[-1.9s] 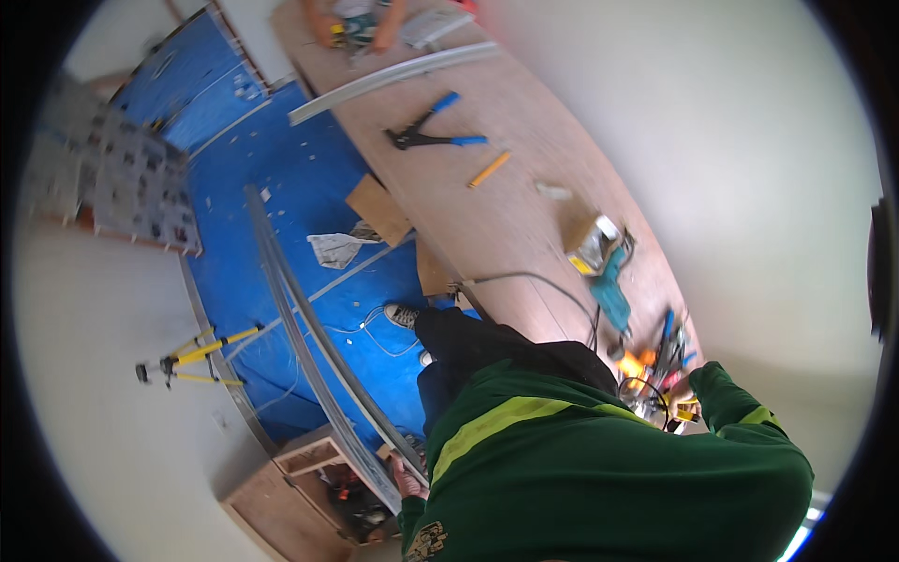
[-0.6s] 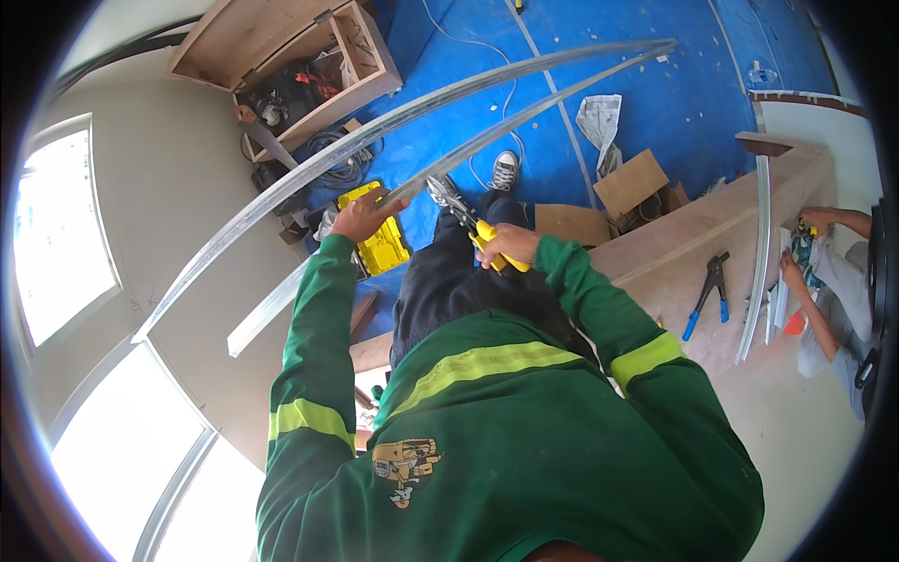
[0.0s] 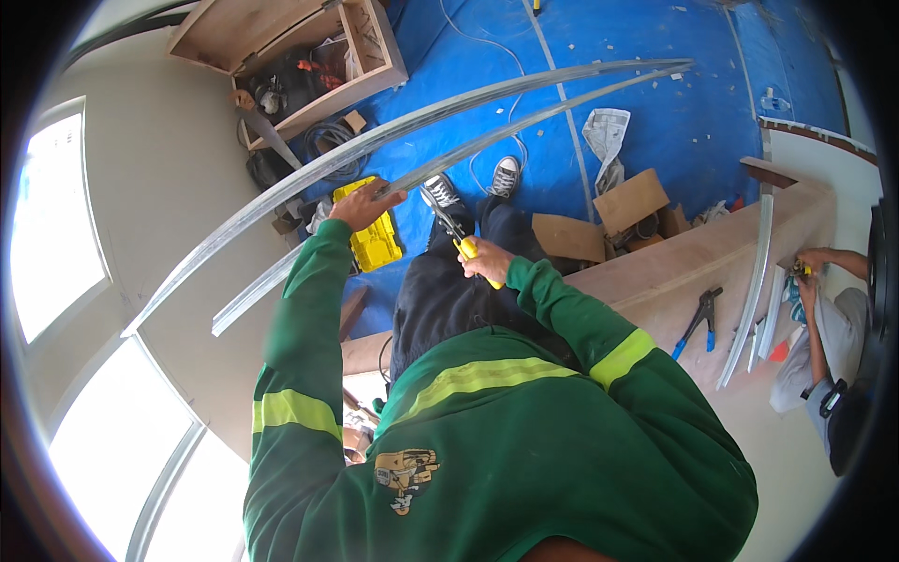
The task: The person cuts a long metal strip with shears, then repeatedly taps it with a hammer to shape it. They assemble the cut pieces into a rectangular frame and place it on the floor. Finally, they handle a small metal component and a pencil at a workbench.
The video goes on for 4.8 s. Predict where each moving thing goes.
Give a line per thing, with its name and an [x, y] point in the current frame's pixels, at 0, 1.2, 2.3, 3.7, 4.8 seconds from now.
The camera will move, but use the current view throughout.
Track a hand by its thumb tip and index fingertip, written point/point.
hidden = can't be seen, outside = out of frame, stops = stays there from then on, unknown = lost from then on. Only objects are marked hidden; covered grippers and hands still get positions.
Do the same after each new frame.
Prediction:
yellow-handled metal shears: [462, 243] [449, 249] [450, 250] [454, 259] [447, 249]
long silver metal strip: [461, 153] [459, 167] [461, 173] [453, 174] [460, 172]
left hand: [405, 196]/[384, 188] [415, 200]/[390, 201] [386, 221]/[400, 204] [413, 218]/[394, 203] [408, 226]/[403, 202]
right hand: [463, 274]/[461, 263] [452, 275]/[449, 257] [451, 280]/[452, 260] [454, 285]/[453, 273] [450, 274]/[442, 244]

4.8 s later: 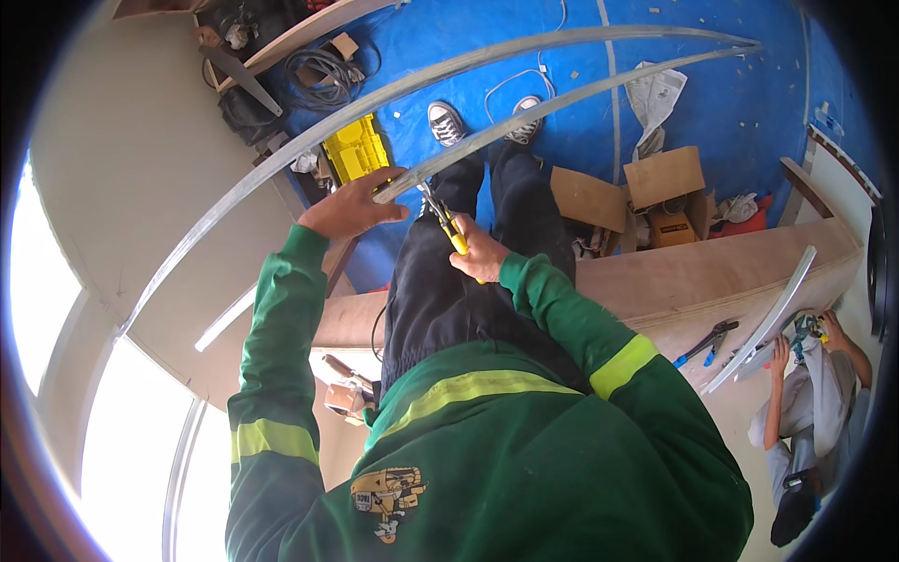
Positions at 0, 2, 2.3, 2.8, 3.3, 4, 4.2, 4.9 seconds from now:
yellow-handled metal shears: [452, 233] [458, 242] [517, 259] [592, 386] [574, 439] hidden hidden hidden
long silver metal strip: [478, 140] [472, 156] [478, 141] [502, 155] [496, 224] [622, 198] [633, 182] [616, 169]
left hand: [403, 214]/[399, 174] [397, 222]/[399, 189] [392, 212]/[387, 188] [382, 255]/[377, 226] [356, 295]/[356, 283] [487, 245]/[456, 165] [572, 231]/[547, 151] [614, 214]/[570, 161]
right hand: [453, 256]/[446, 216] [463, 268]/[463, 249] [515, 297]/[525, 284] [564, 388]/[598, 386] [435, 320]/[407, 269] [586, 102]/[561, 118] [593, 123]/[566, 133] [670, 108]/[637, 116]

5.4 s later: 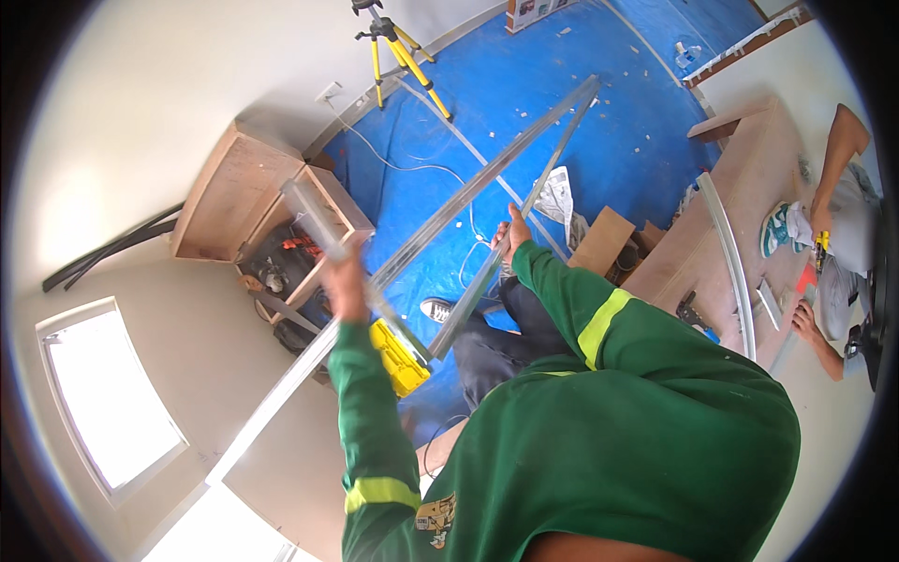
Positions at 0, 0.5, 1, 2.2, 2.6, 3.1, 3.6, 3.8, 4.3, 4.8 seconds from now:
long silver metal strip: [480, 281] [483, 293] [494, 283] [502, 293] [481, 311] [500, 268] [488, 293] [479, 303] [503, 251] [490, 299]
left hand: [358, 251]/[356, 255] [287, 310]/[282, 303] [469, 231]/[438, 213] [435, 248]/[403, 234] [336, 451]/[342, 454] [486, 224]/[471, 212] [345, 333]/[331, 326] [350, 451]/[342, 455] [484, 223]/[462, 208] [372, 330]/[338, 329]
right hand: [512, 200]/[504, 222] [508, 211]/[508, 226] [521, 209]/[512, 230] [521, 221]/[518, 235] [504, 226]/[508, 231] [535, 203]/[518, 212] [531, 207]/[517, 215] [521, 215]/[508, 223] [536, 203]/[522, 209] [537, 198]/[521, 210]

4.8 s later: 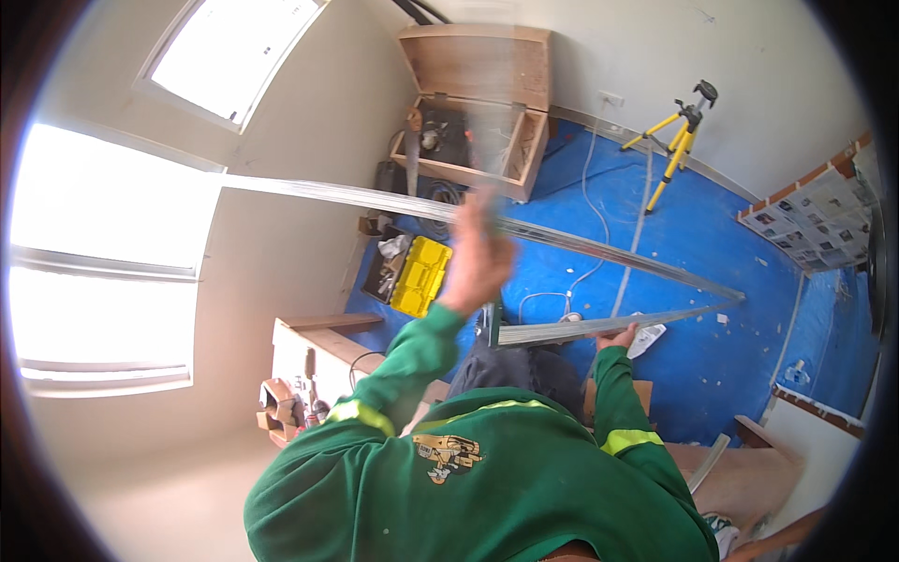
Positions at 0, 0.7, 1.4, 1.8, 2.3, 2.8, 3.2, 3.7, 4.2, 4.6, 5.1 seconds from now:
long silver metal strip: [555, 332] [567, 337] [565, 329] [549, 346] [617, 332] [546, 329] [550, 346] [578, 338] [539, 337] [546, 342] [567, 340]
left hand: [498, 249]/[486, 219] [609, 246]/[599, 212] [405, 246]/[377, 221] [349, 273]/[355, 266] [613, 342]/[613, 304] [318, 309]/[325, 302] [454, 225]/[454, 211] [610, 328]/[608, 293] [335, 331]/[338, 325] [529, 262]/[513, 230] [589, 302]/[583, 269]
right hand: [638, 321]/[621, 314] [634, 327]/[620, 320] [630, 310]/[618, 310] [613, 325]/[600, 327] [646, 336]/[628, 320] [616, 310]/[605, 312] [619, 323]/[608, 325] [638, 331]/[622, 322] [614, 315]/[606, 317] [626, 321]/[614, 321] [636, 320]/[624, 320]

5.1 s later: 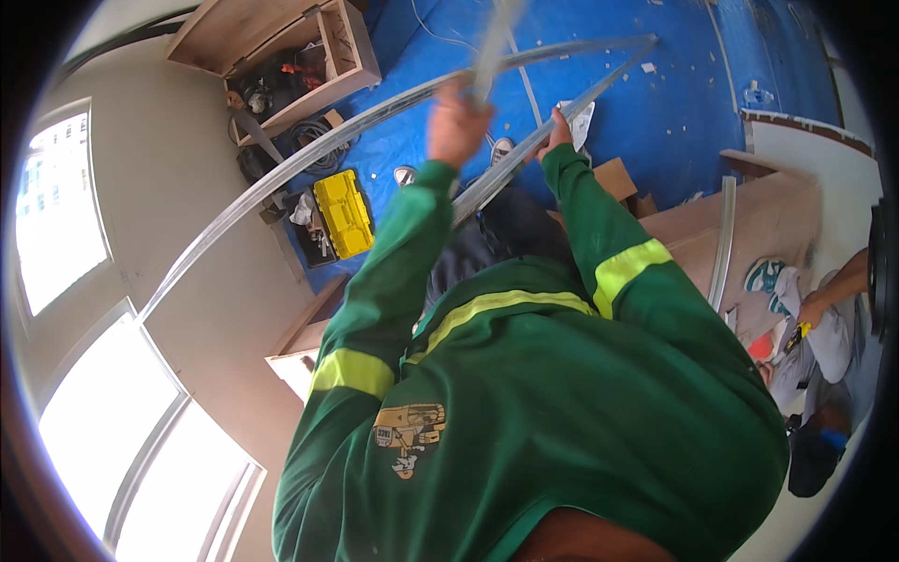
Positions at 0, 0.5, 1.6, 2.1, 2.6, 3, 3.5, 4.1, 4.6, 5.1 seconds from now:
long silver metal strip: [500, 171] [476, 207] [478, 192] [494, 167] [486, 176] [482, 206] [536, 133] [480, 188] [508, 144] [475, 157]
left hand: [489, 122]/[459, 94] [315, 304]/[325, 298] [307, 317]/[316, 305] [488, 102]/[447, 94] [342, 166]/[334, 161] [304, 302]/[318, 293] [539, 148]/[497, 129] [305, 328]/[318, 319] [521, 124]/[476, 111] [277, 248]/[280, 235]
right hand: [559, 109]/[547, 116] [541, 123]/[538, 129] [550, 115]/[535, 124] [564, 103]/[543, 107] [568, 109]/[548, 108] [559, 127]/[544, 132] [569, 103]/[547, 105] [549, 114]/[531, 122] [560, 93]/[537, 98] [548, 90]/[535, 95]

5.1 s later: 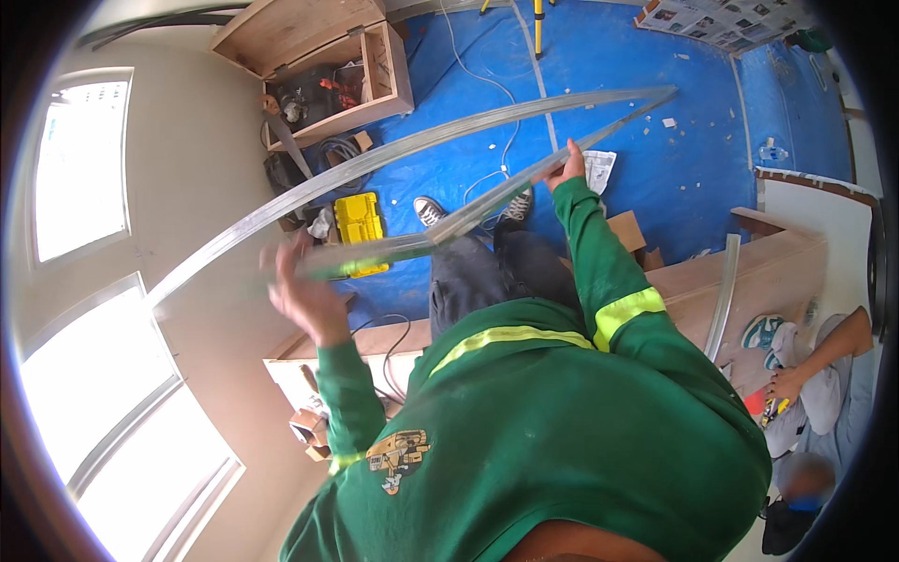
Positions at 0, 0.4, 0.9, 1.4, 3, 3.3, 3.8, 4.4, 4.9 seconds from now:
long silver metal strip: [494, 198] [492, 219] [529, 201] [490, 211] [507, 211] [512, 224] [496, 219] [524, 217] [488, 201]
left hand: [300, 255]/[304, 243] [312, 283]/[321, 272] [551, 192]/[514, 171] [292, 313]/[303, 307] [485, 167]/[472, 166] [483, 173]/[467, 166] [291, 272]/[300, 269] [557, 185]/[534, 181] [272, 289]/[289, 290]
right hand: [570, 139]/[558, 144] [562, 152]/[552, 160] [591, 145]/[567, 149] [564, 141]/[553, 153] [568, 149]/[561, 161] [571, 156]/[563, 165] [553, 152]/[552, 162] [573, 163]/[560, 170] [547, 145]/[544, 156]

